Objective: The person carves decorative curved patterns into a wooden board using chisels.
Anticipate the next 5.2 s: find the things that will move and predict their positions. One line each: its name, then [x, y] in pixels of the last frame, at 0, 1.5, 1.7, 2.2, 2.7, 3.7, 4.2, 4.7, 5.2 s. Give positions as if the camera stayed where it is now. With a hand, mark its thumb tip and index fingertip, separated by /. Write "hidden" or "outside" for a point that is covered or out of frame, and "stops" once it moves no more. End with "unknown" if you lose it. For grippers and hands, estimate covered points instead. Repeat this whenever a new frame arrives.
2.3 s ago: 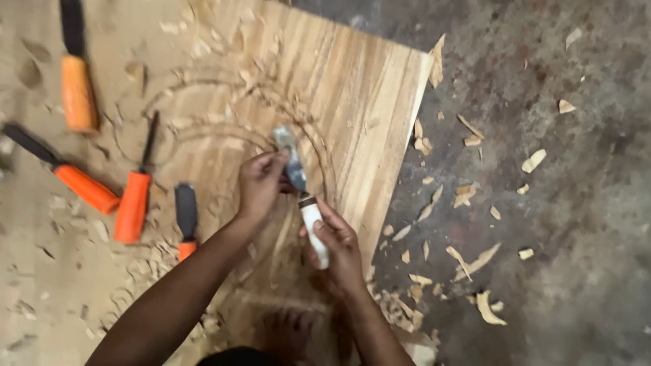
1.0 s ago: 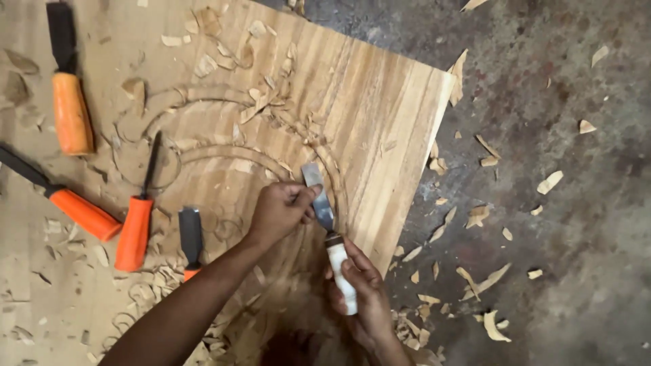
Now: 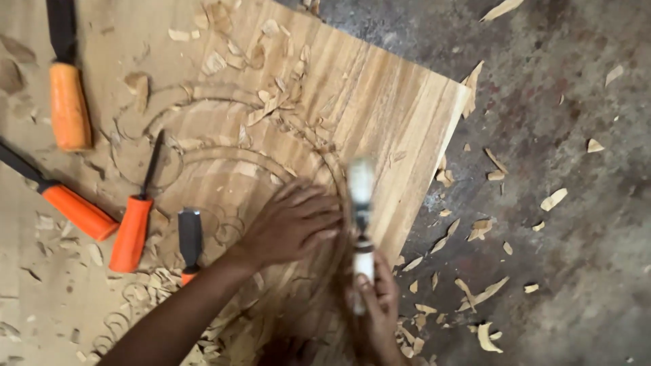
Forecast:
white-handled chisel: [362, 239] [398, 218] [385, 216] [364, 203] [337, 258] [343, 248] [338, 229] [315, 223] [330, 244]
left hand: [323, 222]/[333, 209] [304, 280]/[302, 257] [307, 307]/[298, 282] [290, 338]/[285, 305] [338, 218]/[329, 218] [335, 207]/[324, 213] [321, 192]/[321, 199] [292, 191]/[303, 197] [330, 213]/[317, 222]
right hand: [356, 279]/[358, 245] [381, 248]/[401, 220] [377, 250]/[391, 220] [360, 246]/[372, 216] [325, 301]/[344, 261] [342, 282]/[352, 252] [342, 267]/[351, 236] [341, 271]/[338, 240] [328, 287]/[339, 258]

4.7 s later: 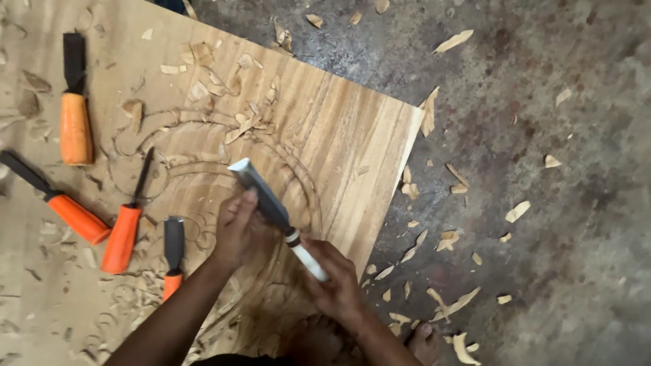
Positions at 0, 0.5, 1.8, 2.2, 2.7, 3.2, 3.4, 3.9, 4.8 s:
white-handled chisel: [283, 224] [302, 246] [268, 187] [315, 245] [313, 232] [308, 220] [307, 222] [265, 207] [301, 225]
left hand: [261, 195]/[272, 200] [300, 217]/[289, 225] [255, 177]/[247, 175] [304, 210]/[300, 218] [301, 200]/[300, 209] [290, 192]/[293, 200] [294, 196]/[294, 198] [252, 191]/[251, 187] [283, 201]/[287, 204]
right hand: [308, 270]/[303, 240] [300, 288]/[312, 260] [321, 204]/[315, 189] [323, 281]/[325, 254] [326, 266]/[327, 241] [324, 253]/[325, 227] [324, 254]/[326, 229] [279, 235]/[282, 202] [321, 252]/[324, 226]

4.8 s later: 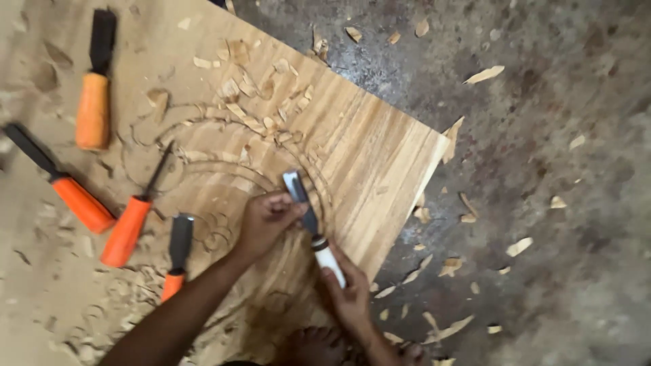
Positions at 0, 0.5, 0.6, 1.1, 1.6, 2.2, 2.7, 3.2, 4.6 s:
left hand: [301, 208]/[304, 211] [315, 218]/[312, 219] [315, 216]/[311, 219] [301, 196]/[302, 200] [306, 198]/[307, 202] [312, 206]/[308, 214] [314, 207]/[311, 213] [300, 207]/[299, 210] [310, 206]/[306, 202]
right hand: [330, 262]/[336, 237] [331, 275]/[332, 250] [334, 280]/[335, 254] [330, 256]/[332, 232] [334, 259]/[333, 232] [339, 267]/[339, 241] [337, 264]/[338, 238] [314, 267]/[318, 238] [347, 272]/[349, 249]

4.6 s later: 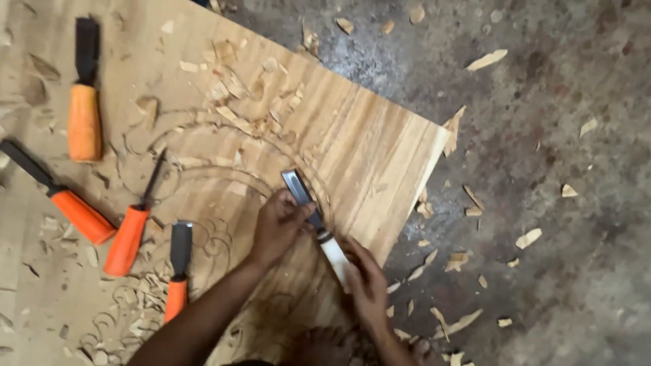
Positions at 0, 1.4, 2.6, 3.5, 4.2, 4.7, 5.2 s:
white-handled chisel: [320, 231] [317, 224] [296, 222] [321, 232] [316, 234] [322, 230] [299, 211]
left hand: [310, 206]/[306, 203] [303, 201]/[301, 207] [273, 200]/[269, 198] [306, 209]/[305, 213] [300, 214]/[297, 220] [304, 207]/[301, 210] [276, 190]/[277, 195]
right hand: [349, 272]/[351, 248] [334, 254]/[332, 230] [318, 255]/[317, 223] [341, 264]/[337, 239] [333, 264]/[330, 238] [344, 259]/[341, 233] [318, 235]/[312, 211]

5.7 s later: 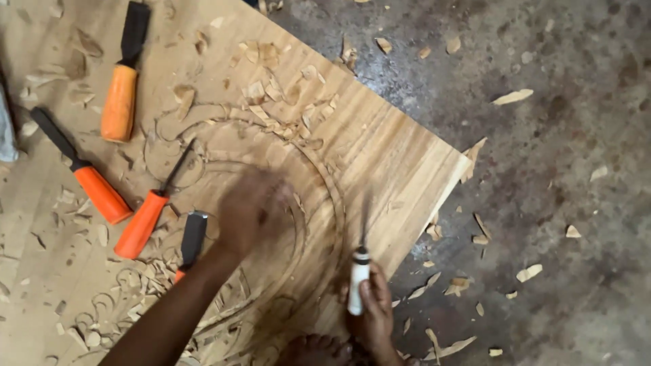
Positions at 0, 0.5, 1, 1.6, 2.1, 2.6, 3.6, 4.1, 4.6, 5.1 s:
white-handled chisel: [361, 251] [337, 274] [343, 285] [340, 267] [328, 244] [340, 269] [281, 225] [340, 283] [338, 285] [337, 273]
left hand: [282, 193]/[283, 174] [326, 231]/[321, 243] [329, 231]/[326, 240] [325, 225]/[323, 238] [310, 206]/[315, 214] [328, 228]/[324, 240] [251, 187]/[257, 192] [323, 229]/[323, 239] [324, 234]/[319, 247] [322, 228]/[317, 238]
right hand: [367, 285]/[364, 263] [355, 299]/[343, 272] [358, 304]/[347, 278] [358, 297]/[346, 274] [348, 267]/[335, 244] [362, 300]/[349, 275] [306, 256]/[299, 226] [357, 309]/[345, 280] [356, 307]/[344, 281] [354, 297]/[343, 272]

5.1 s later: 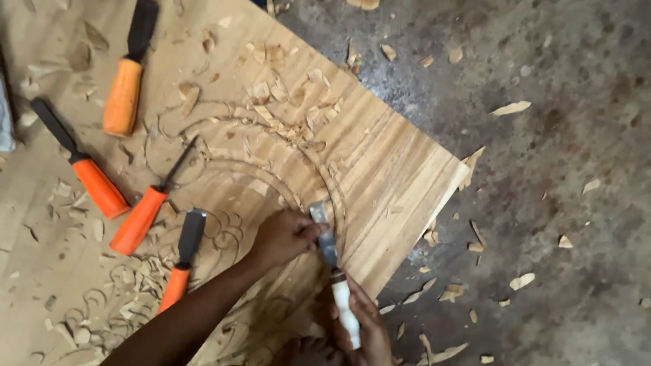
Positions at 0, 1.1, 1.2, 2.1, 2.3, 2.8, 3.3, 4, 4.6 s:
white-handled chisel: [337, 273] [333, 269] [329, 258] [285, 223] [325, 265] [319, 259] [324, 263] [311, 226] [331, 260]
left hand: [324, 229]/[318, 238] [321, 226]/[313, 239] [318, 217]/[316, 229] [256, 185]/[260, 192] [324, 233]/[318, 243] [318, 224]/[310, 231] [320, 228]/[312, 233] [297, 193]/[302, 198] [328, 226]/[316, 231]
right hand: [353, 298]/[342, 272] [350, 292]/[338, 267] [347, 279]/[336, 255] [308, 254]/[300, 225] [329, 306]/[337, 273] [315, 297]/[332, 267] [321, 298]/[336, 270] [313, 263]/[323, 230] [326, 294]/[340, 264]

